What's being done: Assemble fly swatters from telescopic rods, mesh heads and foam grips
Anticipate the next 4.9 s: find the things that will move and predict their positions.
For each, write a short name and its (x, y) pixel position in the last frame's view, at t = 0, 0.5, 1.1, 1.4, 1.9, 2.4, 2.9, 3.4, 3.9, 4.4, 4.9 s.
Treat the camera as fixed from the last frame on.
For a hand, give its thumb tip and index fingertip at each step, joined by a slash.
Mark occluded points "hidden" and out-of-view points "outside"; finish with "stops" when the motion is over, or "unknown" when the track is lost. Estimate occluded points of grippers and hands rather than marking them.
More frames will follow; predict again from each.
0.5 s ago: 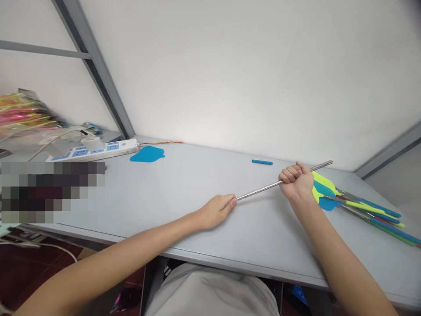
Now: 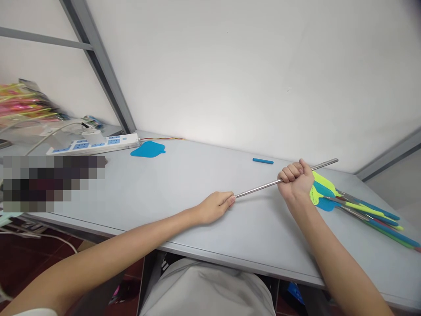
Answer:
silver telescopic rod: (280, 181) (278, 182) (276, 183) (274, 183) (276, 182) (272, 182) (271, 180) (271, 183) (268, 185) stops
right hand: (301, 160)/(302, 175) (298, 161)/(299, 176) (295, 163)/(295, 177) (292, 164)/(293, 178) (295, 161)/(295, 176) (285, 159)/(290, 171) (289, 159)/(291, 162) (300, 163)/(307, 167) (295, 164)/(302, 172) (300, 160)/(303, 172) (303, 157)/(305, 171)

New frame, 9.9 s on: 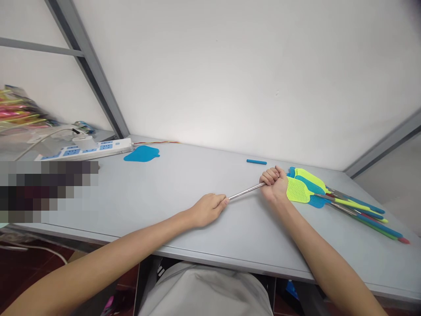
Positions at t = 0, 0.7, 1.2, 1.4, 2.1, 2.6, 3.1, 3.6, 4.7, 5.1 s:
silver telescopic rod: (251, 189) (251, 189) (251, 190) (251, 190) (249, 190) (248, 192) (246, 193) (245, 195) (247, 192) (246, 191)
left hand: (229, 200)/(219, 210) (229, 200)/(219, 209) (229, 200)/(220, 210) (229, 200)/(220, 210) (228, 199)/(219, 209) (228, 200)/(221, 211) (229, 201)/(221, 211) (230, 201)/(221, 212) (232, 201)/(225, 212) (233, 201)/(237, 200)
right hand: (276, 166)/(278, 178) (275, 167)/(278, 178) (274, 168)/(277, 178) (273, 168)/(277, 179) (273, 170)/(276, 180) (271, 171)/(273, 181) (267, 173)/(270, 184) (265, 175)/(267, 185) (261, 172)/(265, 182) (261, 170)/(265, 178)

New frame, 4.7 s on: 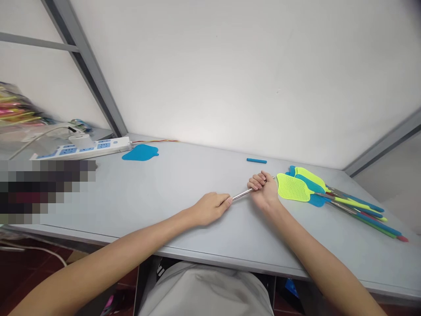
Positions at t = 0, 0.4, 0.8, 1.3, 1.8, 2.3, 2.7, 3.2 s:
left hand: (233, 200)/(226, 211) (234, 200)/(238, 199) (235, 203)/(230, 208) (236, 202)/(230, 209) (234, 199)/(223, 210) stops
right hand: (262, 171)/(266, 181) (261, 169)/(266, 177) (271, 167)/(276, 171) (276, 171)/(284, 175) (281, 172)/(287, 177) (275, 171)/(278, 181) (271, 174)/(273, 185) (272, 171)/(276, 181)

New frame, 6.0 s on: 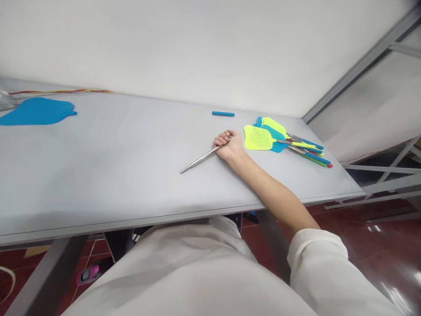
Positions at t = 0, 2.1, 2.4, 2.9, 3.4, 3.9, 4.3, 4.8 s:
silver telescopic rod: (207, 155) (202, 153) (197, 151) (192, 145) (196, 141) (199, 131) (198, 133) (195, 134)
blue mesh swatter head: (37, 111) (37, 111) (24, 112) (116, 128) (137, 140) (136, 143) (140, 140) (142, 140)
right hand: (227, 131)/(231, 137) (222, 132)/(226, 138) (219, 132)/(221, 133) (210, 140)/(214, 129) (212, 137)/(214, 125) (215, 122)/(214, 122) (215, 127)/(213, 128) (214, 127)/(210, 128)

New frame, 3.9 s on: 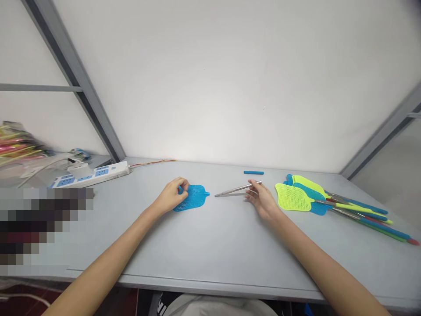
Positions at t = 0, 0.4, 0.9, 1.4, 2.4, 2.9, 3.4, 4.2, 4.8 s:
silver telescopic rod: (238, 189) (236, 190) (234, 191) (233, 188) (251, 178) (251, 184) (251, 186) (248, 189) (247, 189)
blue mesh swatter head: (191, 197) (193, 195) (195, 195) (196, 194) (205, 206) (206, 219) (206, 223) (203, 227) (201, 228)
left hand: (186, 192)/(189, 191) (197, 205)/(195, 186) (199, 206)/(198, 188) (200, 208)/(198, 184) (205, 197)/(207, 199) (208, 205)/(206, 212) (209, 207)/(205, 214) (207, 207)/(210, 213) (208, 207)/(211, 214)
right hand: (252, 182)/(251, 182) (252, 185)/(249, 186) (250, 186)/(248, 187) (251, 183)/(248, 185) (272, 168)/(264, 174) (269, 169)/(262, 176) (268, 170)/(261, 178) (263, 174)/(258, 182) (265, 174)/(257, 183)

